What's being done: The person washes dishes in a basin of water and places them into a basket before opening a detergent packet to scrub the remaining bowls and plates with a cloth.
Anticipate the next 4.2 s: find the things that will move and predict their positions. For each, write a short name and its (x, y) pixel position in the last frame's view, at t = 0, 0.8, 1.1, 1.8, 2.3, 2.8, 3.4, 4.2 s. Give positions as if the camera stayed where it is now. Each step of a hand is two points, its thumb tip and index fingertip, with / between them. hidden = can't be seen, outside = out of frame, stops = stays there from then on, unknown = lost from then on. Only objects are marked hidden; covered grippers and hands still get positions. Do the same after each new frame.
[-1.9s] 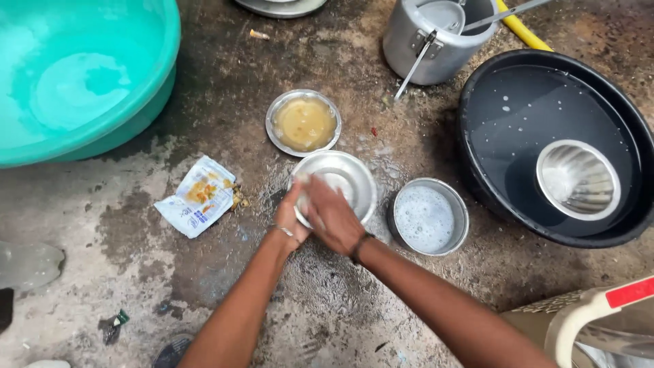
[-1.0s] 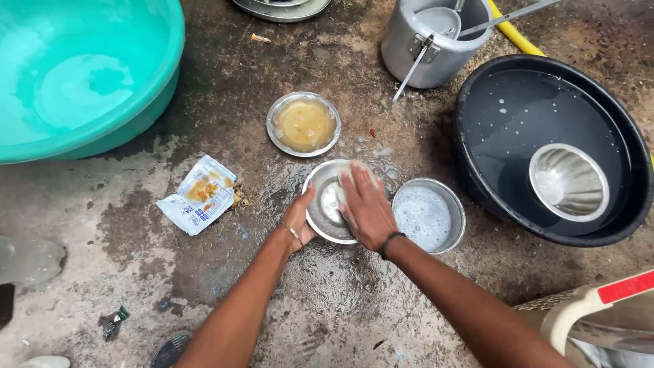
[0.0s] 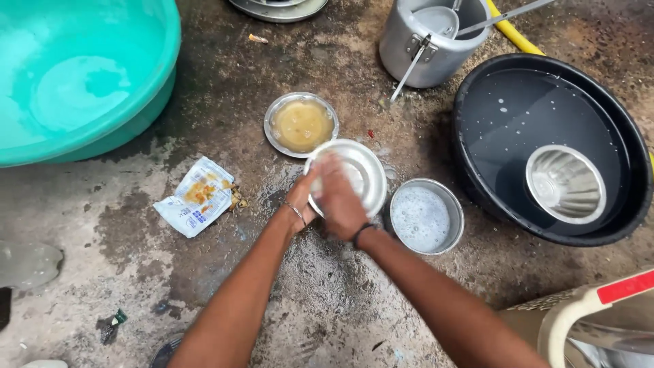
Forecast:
shallow steel bowl: (345, 181) (347, 166) (353, 176) (350, 186) (340, 177) (352, 184) (353, 186) (335, 172)
beige scrubbing cloth: (327, 176) (341, 140) (360, 178) (353, 177) (353, 171) (339, 166) (341, 169) (311, 171)
left hand: (313, 166)/(329, 169) (327, 145)/(334, 146) (334, 163)/(338, 153) (332, 163)/(335, 155) (313, 161)/(319, 152) (329, 160)/(333, 156) (328, 166)/(331, 164) (296, 165)/(307, 157)
right hand: (317, 197)/(320, 164) (336, 150)/(337, 128) (372, 119)/(364, 131) (352, 121)/(356, 127) (354, 125)/(356, 127) (340, 137)/(343, 130) (339, 135)/(340, 135) (318, 162)/(313, 141)

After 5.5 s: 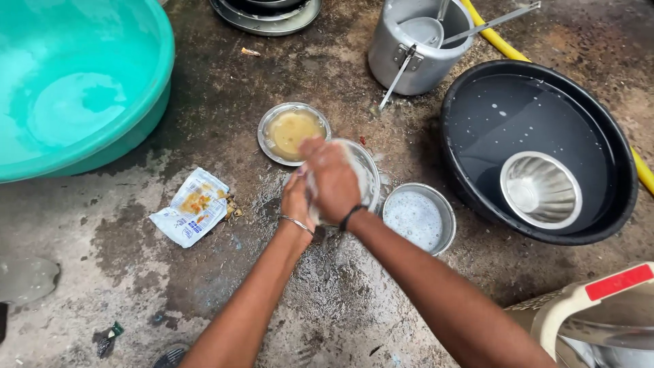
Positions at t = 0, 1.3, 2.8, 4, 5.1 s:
shallow steel bowl: (342, 182) (343, 188) (341, 191) (349, 208) (354, 191)
beige scrubbing cloth: (322, 179) (328, 185) (370, 159) (334, 178) (344, 173)
left hand: (302, 170)/(312, 164) (305, 183)/(311, 174) (324, 202)/(328, 192) (332, 203)/(333, 198) (336, 179)/(328, 158)
right hand: (316, 170)/(310, 142) (320, 186)/(305, 162) (394, 126)/(379, 131) (343, 145)/(344, 137) (338, 149)/(367, 111)

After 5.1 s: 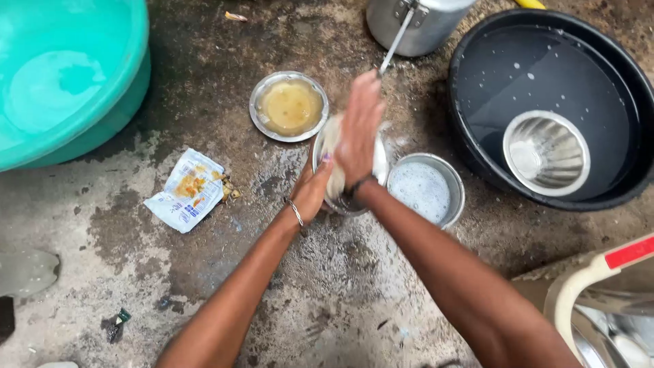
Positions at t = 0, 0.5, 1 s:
shallow steel bowl: (349, 169) (362, 138) (463, 102)
beige scrubbing cloth: (336, 151) (372, 116) (454, 146)
left hand: (329, 157)/(321, 134) (357, 149)/(347, 114) (450, 102)/(440, 89)
right hand: (329, 125)/(359, 79) (387, 97)/(412, 71) (469, 124)/(460, 126)

